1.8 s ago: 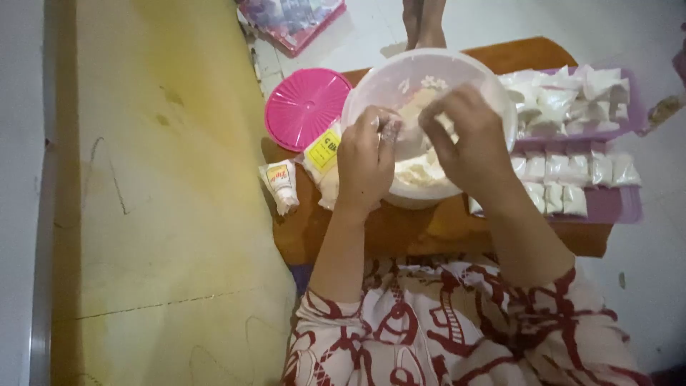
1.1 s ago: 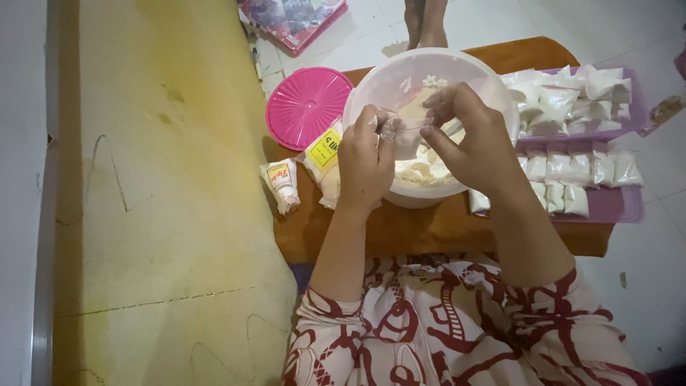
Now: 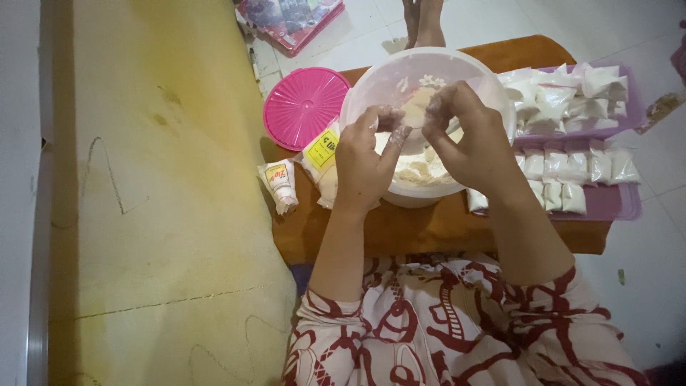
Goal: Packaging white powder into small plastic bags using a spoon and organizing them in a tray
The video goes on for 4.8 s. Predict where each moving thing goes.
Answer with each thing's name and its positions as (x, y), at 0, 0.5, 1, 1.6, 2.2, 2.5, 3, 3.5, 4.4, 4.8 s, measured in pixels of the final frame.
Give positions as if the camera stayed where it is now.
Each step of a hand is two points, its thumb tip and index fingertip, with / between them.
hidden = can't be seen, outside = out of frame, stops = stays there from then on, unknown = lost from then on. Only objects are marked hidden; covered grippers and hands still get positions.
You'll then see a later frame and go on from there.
small clear zip bag of white powder: (414, 135) (413, 134) (413, 138) (412, 139) (414, 136) (415, 133) (416, 132) (405, 124) (414, 115) (524, 90)
left hand: (406, 125)/(400, 117) (400, 127)/(391, 110) (402, 130)/(396, 122) (403, 136)/(396, 125) (395, 128)/(386, 121) (395, 127)/(381, 120) (389, 127)/(377, 125) (384, 127)/(373, 122) (403, 131)/(376, 115) (393, 138)/(385, 136)
right hand: (424, 123)/(432, 111) (428, 122)/(430, 114) (423, 131)/(424, 114) (420, 131)/(424, 119) (429, 117)/(445, 111) (437, 112)/(456, 109) (441, 110)/(461, 106) (410, 153)/(420, 84) (418, 137)/(437, 97) (519, 117)/(561, 72)

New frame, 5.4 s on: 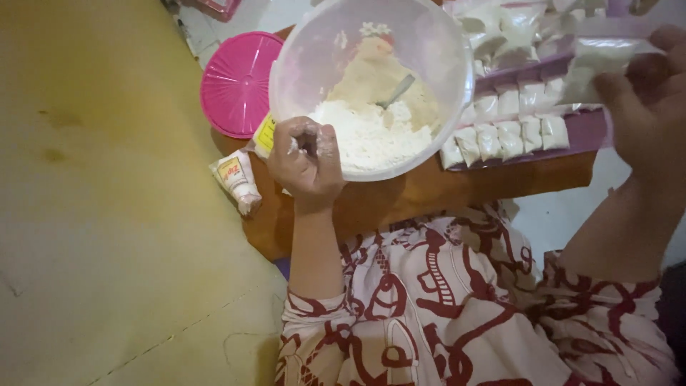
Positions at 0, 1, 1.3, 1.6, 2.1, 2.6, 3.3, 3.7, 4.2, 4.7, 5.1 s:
small clear zip bag of white powder: (606, 70) (581, 132) (576, 134) (568, 142) stops
small clear zip bag: hidden hidden hidden hidden hidden hidden (330, 180) (264, 150) (342, 85) (358, 106) (363, 111)
left hand: (324, 129)/(317, 128) (327, 131)/(320, 135) (332, 134)/(323, 136) (330, 133)/(323, 137) (328, 139)/(327, 142) (287, 144)/(289, 148) (308, 175)/(312, 154) (253, 156)/(244, 156) (321, 98)/(308, 104) (336, 95)/(314, 80) (336, 94)/(317, 87)
right hand: (604, 77)/(645, 33) (579, 136)/(584, 120) (585, 136)/(580, 124) (631, 66)/(635, 61) (372, 105)/(373, 103) (368, 111)/(358, 108) (379, 100)/(360, 93) (379, 100)/(358, 87) (367, 96)/(384, 93) (387, 74)/(369, 75) (388, 73)/(387, 39)

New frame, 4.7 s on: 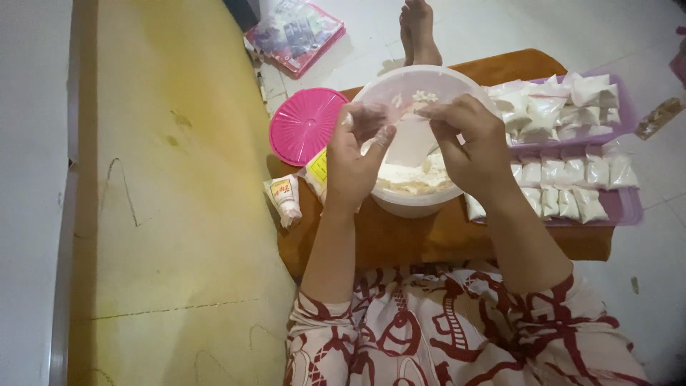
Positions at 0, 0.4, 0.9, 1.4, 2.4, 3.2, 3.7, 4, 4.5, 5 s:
small clear zip bag: (407, 137) (411, 141) (413, 140) (409, 146) (400, 127) (413, 119) (407, 125) (405, 129) stops
left hand: (392, 125)/(377, 113) (392, 125)/(378, 117) (390, 129)/(374, 109) (391, 129)/(375, 109) (395, 128)/(377, 111) (419, 144)/(403, 95) (421, 138)/(404, 102) (421, 148)/(406, 109) (424, 149)/(397, 116) (418, 138)/(392, 116)
right hand: (434, 116)/(420, 115) (435, 116)/(439, 90) (435, 117)/(431, 99) (429, 120)/(423, 106) (419, 127)/(420, 130) (427, 120)/(429, 127) (426, 127)/(417, 139) (425, 130)/(409, 142) (407, 145)/(409, 147) (427, 129)/(418, 110)

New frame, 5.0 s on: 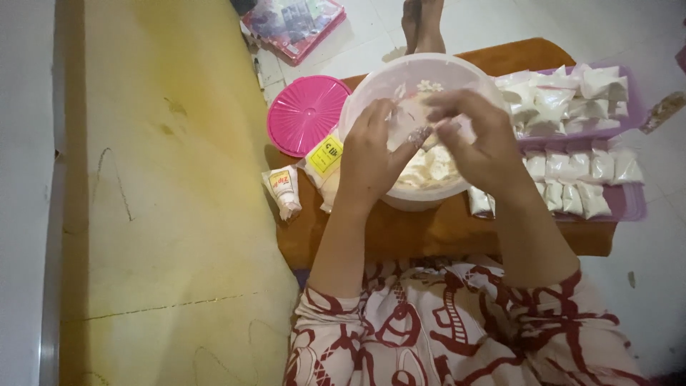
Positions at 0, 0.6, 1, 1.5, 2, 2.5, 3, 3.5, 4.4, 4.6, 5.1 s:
small clear zip bag: (405, 124) (394, 122) (393, 121) (392, 122) (390, 121) (389, 122) (388, 124) stops
left hand: (424, 133)/(396, 109) (424, 124)/(387, 112) (422, 122)/(386, 112) (420, 124)/(386, 115) (418, 124)/(384, 115) (418, 126)/(383, 116) (421, 128)/(384, 119) stops
right hand: (434, 123)/(424, 103) (443, 145)/(440, 126) (445, 148)/(437, 141) (438, 127)/(437, 133) (432, 114)/(432, 115) (434, 112)/(437, 113) (438, 126)/(435, 118) (439, 137)/(430, 125) (438, 129)/(435, 115) (437, 128)/(437, 111) (432, 132)/(433, 121)

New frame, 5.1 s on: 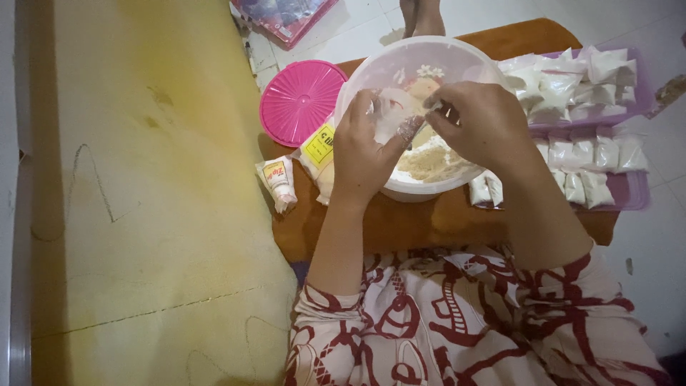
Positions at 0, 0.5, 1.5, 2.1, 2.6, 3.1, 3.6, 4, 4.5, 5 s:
small clear zip bag: (391, 114) (391, 113) (377, 113) (358, 109) (358, 112) (362, 113) (366, 114) (402, 115) (408, 117) (408, 119)
long metal spoon: (427, 115) (427, 115) (421, 89) (421, 84) (416, 102) (417, 99) (436, 81) (514, 57) (521, 75) (500, 93)
left hand: (423, 117)/(385, 107) (422, 117)/(384, 107) (412, 118)/(377, 106) (387, 114)/(365, 94) (387, 116)/(363, 97) (393, 118)/(366, 99) (396, 119)/(369, 103) (425, 125)/(389, 102) (427, 135)/(394, 109) (431, 136)/(396, 107)
right hand: (436, 117)/(437, 104) (439, 117)/(434, 110) (440, 79)/(438, 69) (446, 71)/(446, 66) (433, 92)/(432, 78) (433, 89)/(434, 75) (470, 58)/(472, 50) (606, 34)/(609, 26) (617, 47)/(616, 40) (588, 69)/(602, 56)

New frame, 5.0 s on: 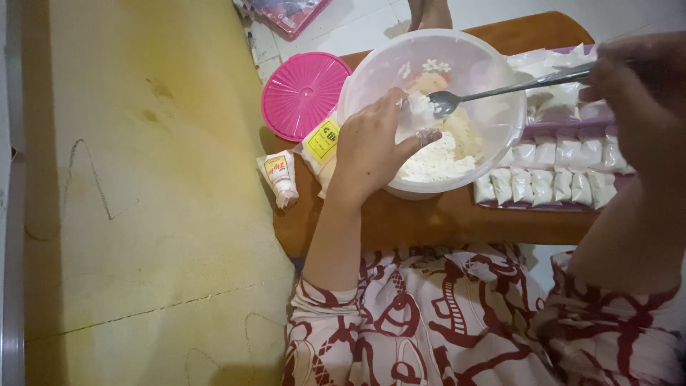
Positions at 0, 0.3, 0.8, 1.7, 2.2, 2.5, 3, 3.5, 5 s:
small clear zip bag: (414, 115) (411, 113) (408, 112) (377, 108) (376, 108) (377, 108) (380, 110) (382, 108) (405, 111)
long metal spoon: (509, 89) (471, 121) (476, 122) (432, 77) (431, 84) (428, 87) (424, 94) (432, 82) (521, 72)
left hand: (437, 133)/(401, 102) (433, 128)/(400, 100) (435, 129)/(395, 103) (410, 120)/(382, 87) (409, 120)/(382, 83) (411, 120)/(383, 88) (412, 122)/(387, 94) (417, 121)/(389, 94) (432, 126)/(393, 91)
right hand: (602, 65)/(617, 52) (523, 109)/(538, 124) (548, 126)/(554, 146) (463, 55)/(460, 46) (462, 71)/(453, 57) (455, 74)/(449, 61) (445, 89)/(444, 69) (466, 62)/(464, 60) (629, 79)/(624, 93)

